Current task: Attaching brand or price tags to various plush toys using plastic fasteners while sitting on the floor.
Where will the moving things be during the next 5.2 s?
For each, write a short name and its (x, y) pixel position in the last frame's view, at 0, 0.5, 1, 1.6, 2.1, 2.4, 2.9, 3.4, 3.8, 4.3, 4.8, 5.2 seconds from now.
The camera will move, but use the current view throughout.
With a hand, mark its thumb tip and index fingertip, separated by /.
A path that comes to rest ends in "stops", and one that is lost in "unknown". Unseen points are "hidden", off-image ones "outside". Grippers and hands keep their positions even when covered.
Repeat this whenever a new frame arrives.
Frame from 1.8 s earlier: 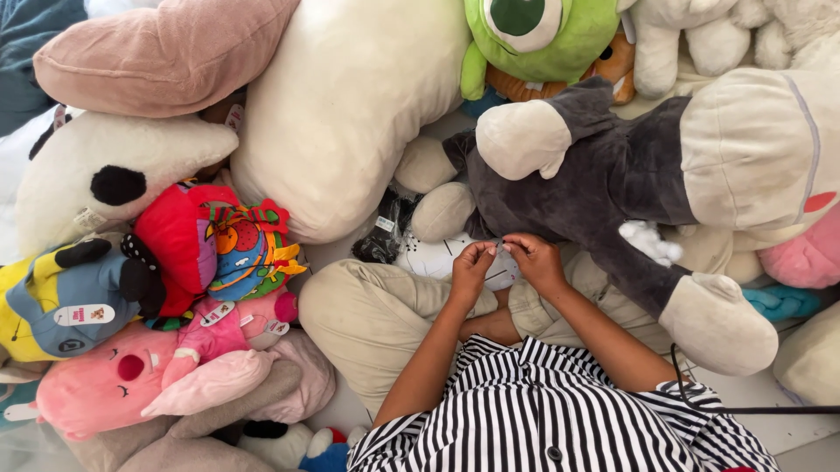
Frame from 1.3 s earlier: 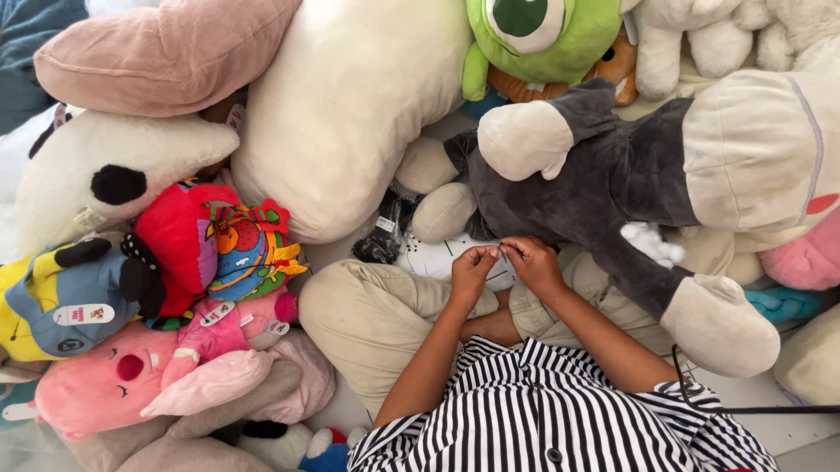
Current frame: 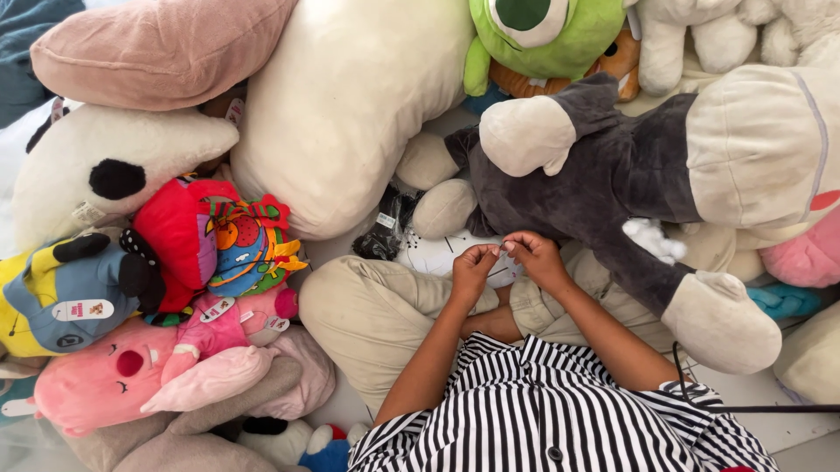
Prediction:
dark grey and beige plush animal: (619, 172) (619, 172) (619, 172) (619, 172) (619, 172) (619, 172) (619, 172) (622, 177) (580, 178) (594, 158) (560, 161) (540, 169)
left hand: (497, 249)/(499, 245) (499, 251)/(501, 248) (503, 254)/(505, 251) (505, 254)/(506, 253) (506, 254)/(509, 255) (507, 254)/(509, 254) (505, 253)/(508, 254) (505, 216)/(490, 215) (510, 199)/(510, 217) (466, 196)/(486, 189) (473, 187)/(483, 210) (475, 194)/(483, 217)
right hand: (508, 242)/(505, 238) (506, 247)/(503, 244) (507, 249)/(504, 247) (515, 244)/(510, 243) (514, 245)/(511, 243) (515, 245)/(512, 246) (514, 247)/(510, 246) (623, 183)/(678, 163) (574, 225)/(597, 199) (629, 196)/(637, 210) (570, 207)/(598, 185) (549, 193)/(589, 110)

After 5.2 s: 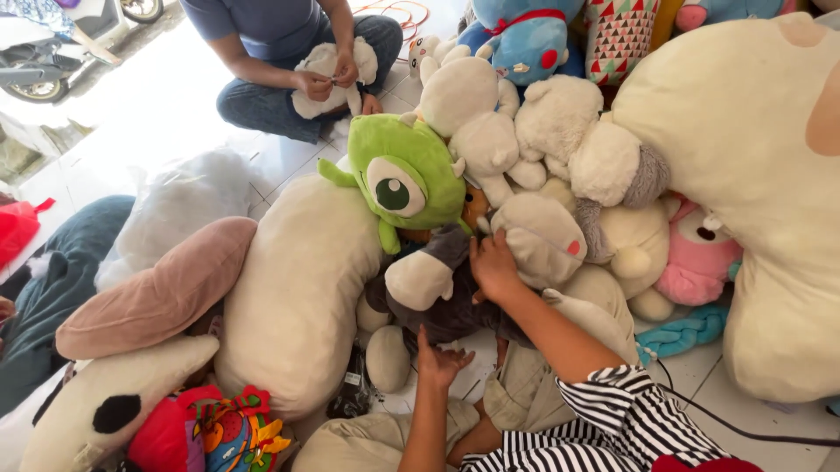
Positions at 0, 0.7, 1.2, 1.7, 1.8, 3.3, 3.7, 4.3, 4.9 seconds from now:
dark grey and beige plush animal: (462, 286) (455, 298) (460, 227) (340, 336) (334, 331) hidden hidden hidden hidden
left hand: (419, 322)/(439, 339) (405, 336)/(415, 324) (428, 328)/(400, 292) (341, 397)/(331, 386) (327, 409)/(305, 397) unknown
right hand: (473, 301)/(472, 236) (472, 317)/(469, 307) (578, 224)/(582, 224) (389, 310)/(397, 306) (394, 304)/(405, 304) (421, 294)/(415, 293) (780, 137)/(783, 126) outside outside

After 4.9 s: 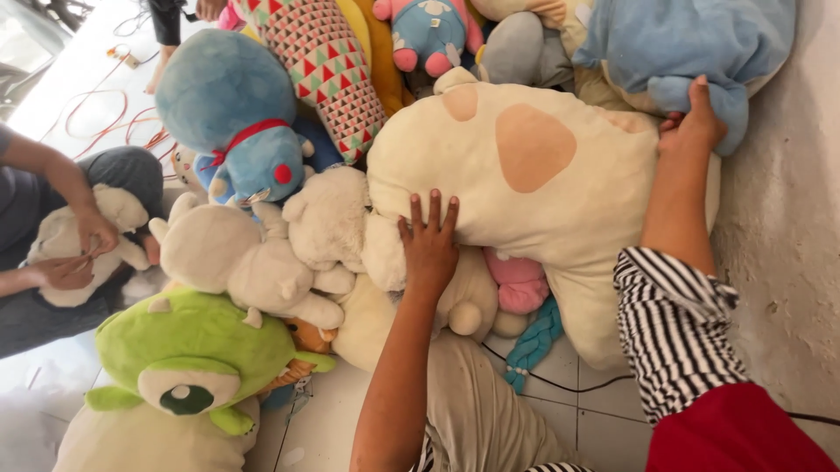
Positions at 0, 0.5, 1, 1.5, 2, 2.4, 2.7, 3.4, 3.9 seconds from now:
light blue whale plush: (689, 39) (604, 47) (481, 136) (323, 327) (345, 413) (357, 409) (316, 468) (288, 467) outside
left hand: (450, 242)/(457, 200) (447, 240)/(437, 213) (284, 284)/(318, 249) (249, 388)/(268, 352) outside outside outside outside outside
right hand: (704, 80)/(706, 101) (569, 117)/(579, 88) (464, 249)/(470, 232) (358, 386)/(353, 359) outside outside (345, 355)/(383, 324) (358, 298)/(364, 297) (325, 356)/(314, 356)

